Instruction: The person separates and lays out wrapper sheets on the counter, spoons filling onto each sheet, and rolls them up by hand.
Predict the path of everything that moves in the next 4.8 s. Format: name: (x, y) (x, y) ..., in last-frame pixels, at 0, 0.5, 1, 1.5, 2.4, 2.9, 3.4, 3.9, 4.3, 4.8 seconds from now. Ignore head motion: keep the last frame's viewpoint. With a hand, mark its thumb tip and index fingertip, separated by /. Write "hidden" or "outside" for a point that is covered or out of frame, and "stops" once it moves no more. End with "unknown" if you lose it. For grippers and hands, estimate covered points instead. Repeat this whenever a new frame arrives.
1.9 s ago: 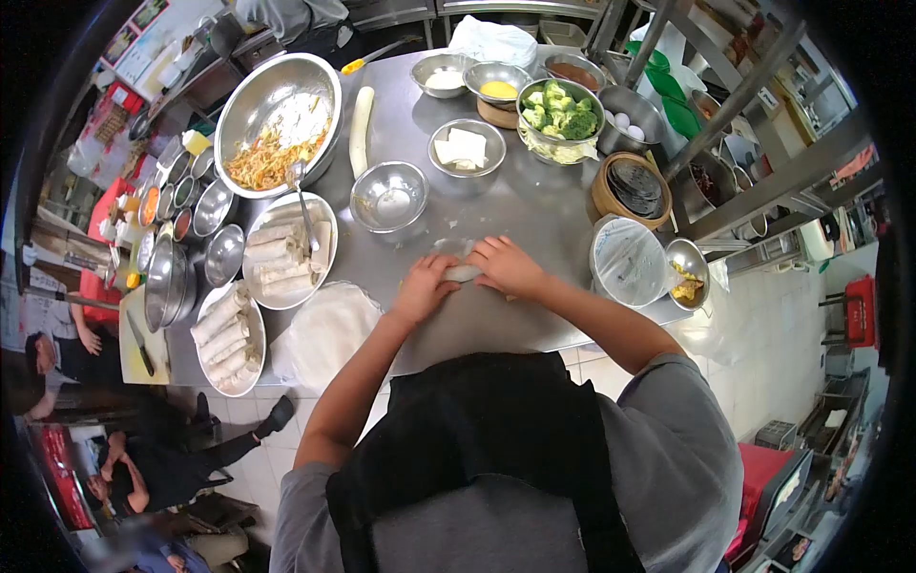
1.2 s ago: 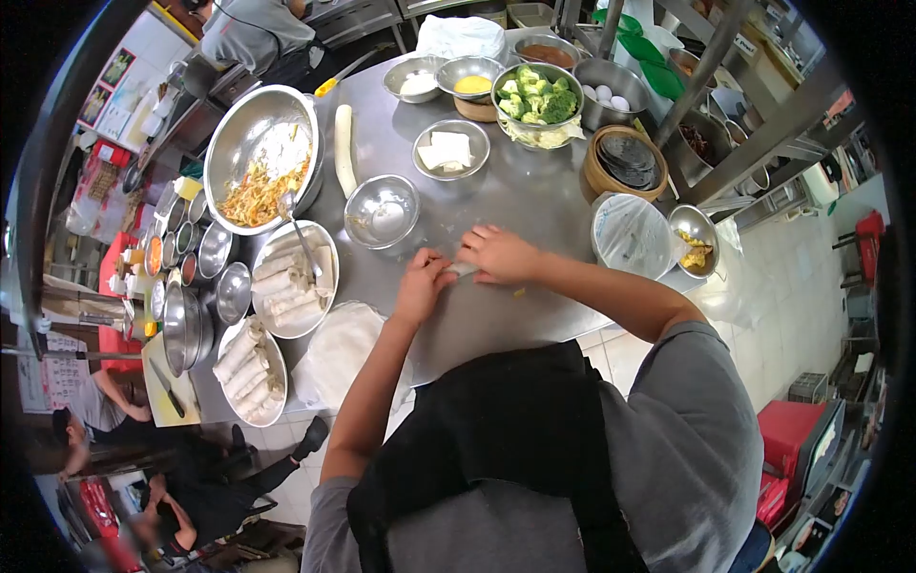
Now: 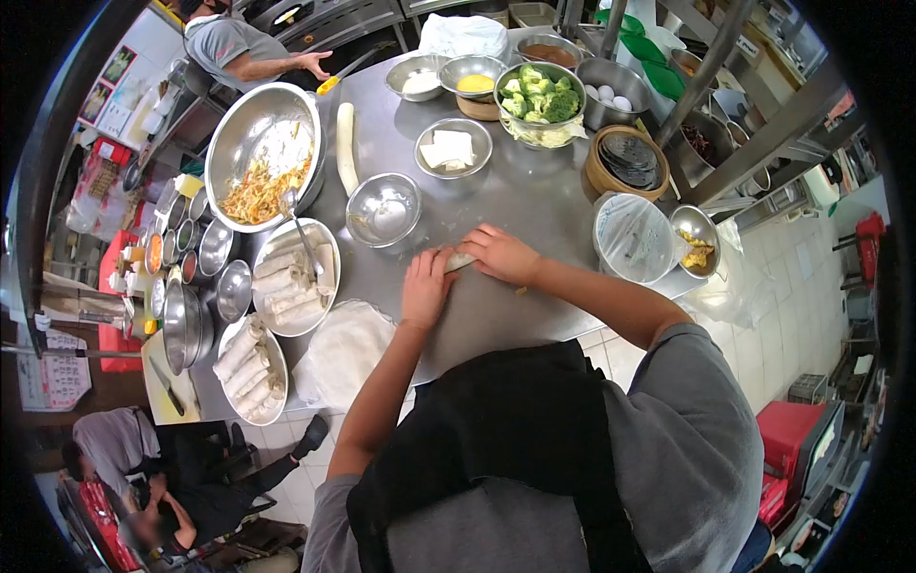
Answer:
rolled spring roll: (458, 261) (457, 256) (456, 249) (456, 245) (451, 240) (453, 252) (450, 251) (418, 282) (273, 330) (255, 332)
left hand: (456, 275)/(448, 251) (451, 272)/(442, 247) (445, 261)/(437, 247) (442, 257)/(436, 241) (438, 257)/(435, 233) (441, 270)/(436, 248) (450, 273)/(439, 241) (421, 300)/(411, 275) (296, 337)/(288, 315) (286, 332)/(276, 312)
right hand: (477, 267)/(460, 251) (478, 261)/(464, 244) (476, 253)/(466, 237) (471, 246)/(466, 235) (469, 244)/(458, 228) (473, 255)/(459, 237) (469, 254)/(451, 230) (455, 260)/(439, 226) (469, 257)/(459, 228) (446, 275)/(436, 260)

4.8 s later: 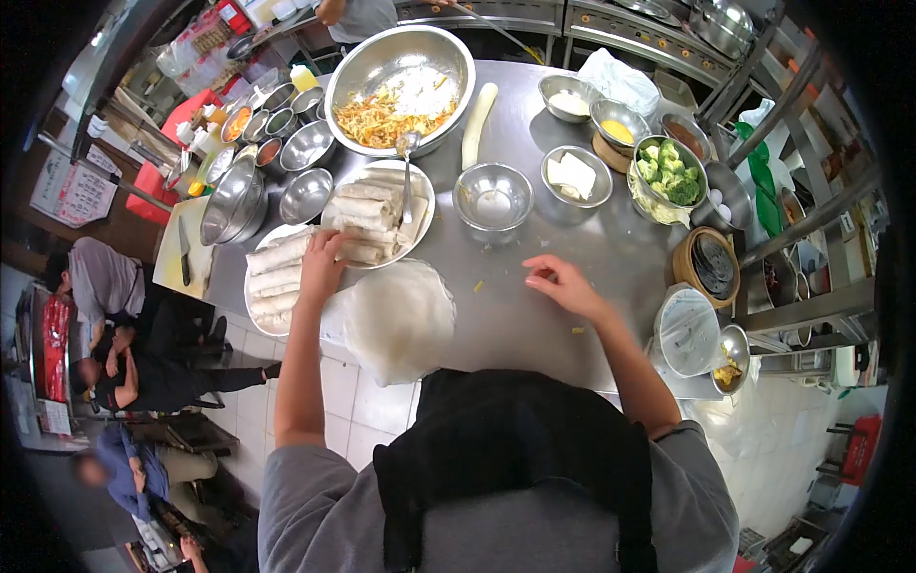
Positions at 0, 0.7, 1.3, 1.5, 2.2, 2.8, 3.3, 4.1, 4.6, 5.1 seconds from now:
rolled spring roll: (312, 244) (284, 252) stops
round thin wrapper sheet: (399, 318) (396, 322) (389, 323) (421, 292) (586, 270) (564, 287) (549, 298) stops
metal spoon: (406, 173) (406, 173) (406, 173) (406, 173) (406, 173) (406, 173) (406, 173) (406, 173) (408, 173) (430, 106)
left hand: (346, 260)/(348, 236) (363, 366)/(360, 368) (328, 346)/(332, 342) (349, 312)/(347, 300) (572, 293)/(579, 250) (513, 328)/(535, 321) (513, 310)/(507, 303) (527, 311)/(532, 303) (494, 312)/(497, 303) (467, 310)/(471, 302)
right hand: (529, 284)/(525, 266) (427, 286)/(429, 266) (423, 288)/(425, 270) (487, 284)/(485, 244) (598, 304)/(607, 249) (612, 343)/(592, 323) (583, 318)/(590, 305) (529, 244)/(526, 240) (399, 193)/(416, 195) (458, 114)/(459, 108)

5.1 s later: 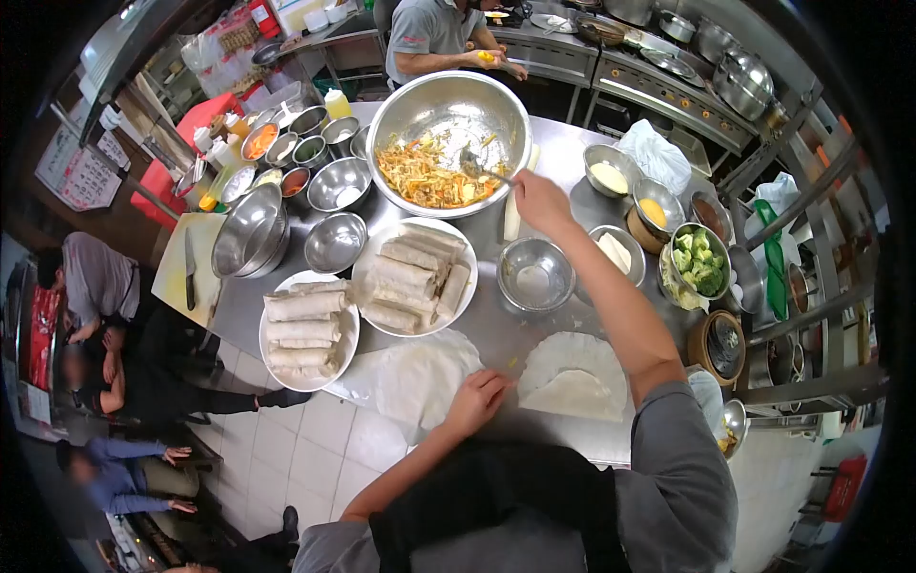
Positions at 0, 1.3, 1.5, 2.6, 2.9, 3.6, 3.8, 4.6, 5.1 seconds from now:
metal spoon: (488, 172) (465, 134) (484, 137) (462, 149) (496, 137) (620, 383) (622, 383) (618, 392) (598, 248)
left hand: (506, 390)/(511, 384) (499, 389)/(507, 381) (501, 391)/(509, 384) (503, 394)/(512, 386) (517, 398)/(523, 389) (532, 393)/(529, 370) (536, 392)/(535, 375) (557, 404)/(561, 388) (543, 394)/(544, 387)
right hand: (518, 188)/(517, 180) (486, 142)/(483, 145) (497, 139)/(496, 144) (473, 149)/(466, 155) (520, 145)/(509, 146) (644, 386)/(631, 386) (643, 389)/(631, 386) (637, 406)/(628, 395) (629, 271)/(619, 259)

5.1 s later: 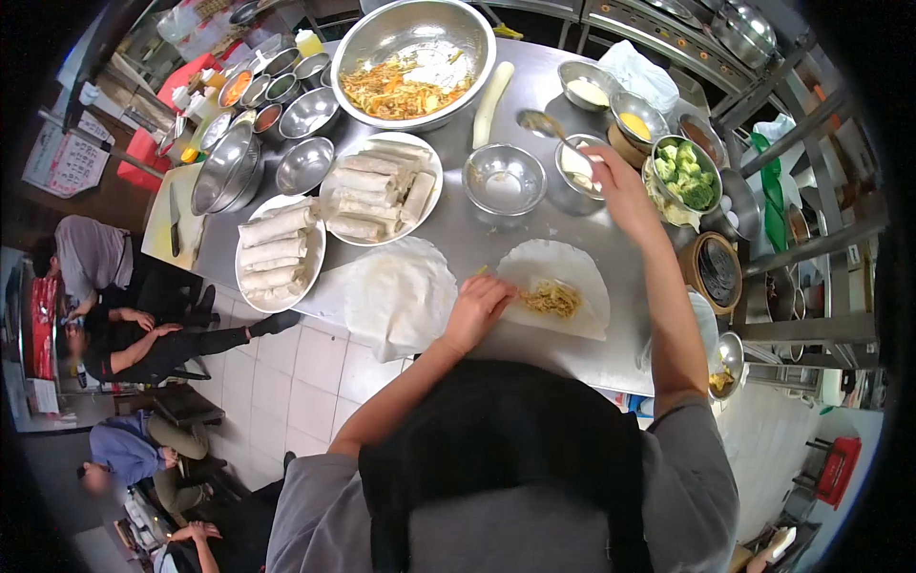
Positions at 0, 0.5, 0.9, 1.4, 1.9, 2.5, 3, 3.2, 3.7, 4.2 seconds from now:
metal spoon: (560, 139) (417, 69) (399, 70) (401, 81) (400, 67) (580, 203) (592, 303) stops
left hand: (512, 301)/(512, 293) (486, 313)/(483, 303) (472, 308)/(471, 299) (461, 302)/(461, 293) (470, 307)/(469, 298) (494, 293)/(494, 284) (536, 299)/(548, 286) (534, 302)/(544, 291) (543, 299)/(546, 289) (551, 305)/(550, 292)
right hand: (597, 163)/(585, 152) (442, 78)/(436, 72) (411, 81)/(412, 77) (407, 83)/(411, 88) (415, 71)/(409, 73) (617, 215)/(602, 214) (617, 317)/(607, 309) (617, 316)/(606, 311) (615, 323)/(603, 317) (615, 325)/(607, 316)

